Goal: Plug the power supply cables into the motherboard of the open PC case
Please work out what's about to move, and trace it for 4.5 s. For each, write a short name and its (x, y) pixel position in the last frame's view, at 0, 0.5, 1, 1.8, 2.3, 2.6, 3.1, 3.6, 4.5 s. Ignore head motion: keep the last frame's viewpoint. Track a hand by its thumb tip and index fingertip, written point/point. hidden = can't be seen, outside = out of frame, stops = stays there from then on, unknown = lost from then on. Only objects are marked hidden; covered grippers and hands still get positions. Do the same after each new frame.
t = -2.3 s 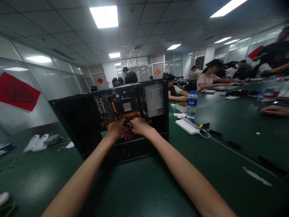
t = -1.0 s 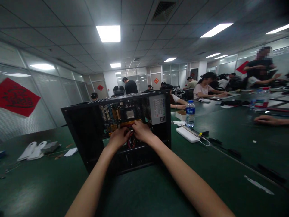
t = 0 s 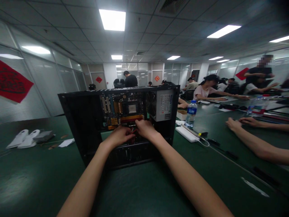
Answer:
left hand: (135, 136)/(131, 139) (134, 134)/(130, 137) (133, 134)/(130, 136) (133, 133)/(134, 129) (127, 130)/(128, 127) (128, 130)/(130, 128) (129, 130)/(131, 129) stops

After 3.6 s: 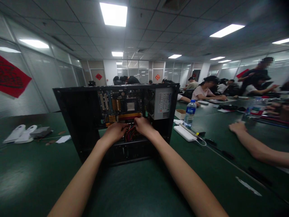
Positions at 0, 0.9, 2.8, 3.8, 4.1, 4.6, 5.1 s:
multicolored power cable bundle with black connector: (131, 130) (131, 130) (132, 130) (125, 120) (129, 118) (138, 122) (132, 125)
left hand: (127, 128)/(129, 127) (128, 129)/(129, 126) (131, 137)/(134, 135) (122, 114)/(122, 111) (127, 118)/(127, 111) (121, 135)/(125, 134) (116, 136)/(122, 128)

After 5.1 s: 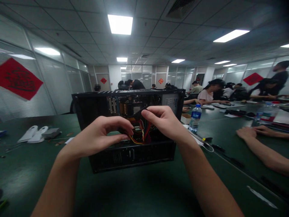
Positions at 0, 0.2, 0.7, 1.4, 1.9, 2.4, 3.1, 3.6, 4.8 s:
multicolored power cable bundle with black connector: (144, 128) (142, 128) (138, 132) (137, 138) (140, 132) (142, 130) (139, 130) (137, 136) (137, 132)
left hand: (129, 137)/(133, 130) (128, 134)/(131, 124) (133, 133)/(138, 111) (135, 138)/(135, 118) (135, 137)/(134, 118) (136, 139)/(137, 114) (132, 134)/(132, 116) (129, 131)/(131, 119) (130, 127)/(132, 126)
right hand: (141, 113)/(150, 124) (139, 112)/(146, 124) (131, 118)/(131, 127) (126, 124)/(128, 132) (129, 137)/(130, 135) (131, 135)/(133, 135) (140, 118)/(133, 109) (131, 129)/(124, 127) (136, 125)/(134, 125)

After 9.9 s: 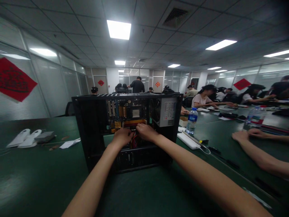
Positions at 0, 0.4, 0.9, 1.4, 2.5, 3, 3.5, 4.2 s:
right hand: (139, 131)/(138, 131) (140, 131)/(138, 131) (140, 131)/(138, 131) (139, 131)/(138, 130) (142, 130)/(140, 131) (142, 131)/(140, 131) (142, 130)/(140, 131) (133, 133)/(129, 130)

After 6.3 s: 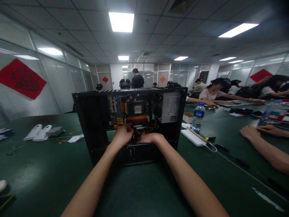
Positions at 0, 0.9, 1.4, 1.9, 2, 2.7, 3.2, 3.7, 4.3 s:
multicolored power cable bundle with black connector: (137, 134) (138, 134) (135, 132) (137, 137) (134, 140) (130, 128) (125, 110) (148, 114) (141, 118)
left hand: (132, 129)/(130, 132) (134, 131)/(133, 133) (133, 125)/(134, 128) (134, 132)/(134, 132) (132, 142)/(134, 139) (125, 129)/(130, 126) (128, 118)/(128, 106) (123, 134)/(123, 130) (134, 125)/(129, 110)
right hand: (137, 145)/(139, 147) (137, 143)/(139, 144) (135, 129)/(138, 136) (135, 121)/(137, 130) (135, 120)/(137, 130) (135, 118)/(136, 130) (125, 114)/(131, 120) (138, 113)/(143, 121) (135, 118)/(138, 126)

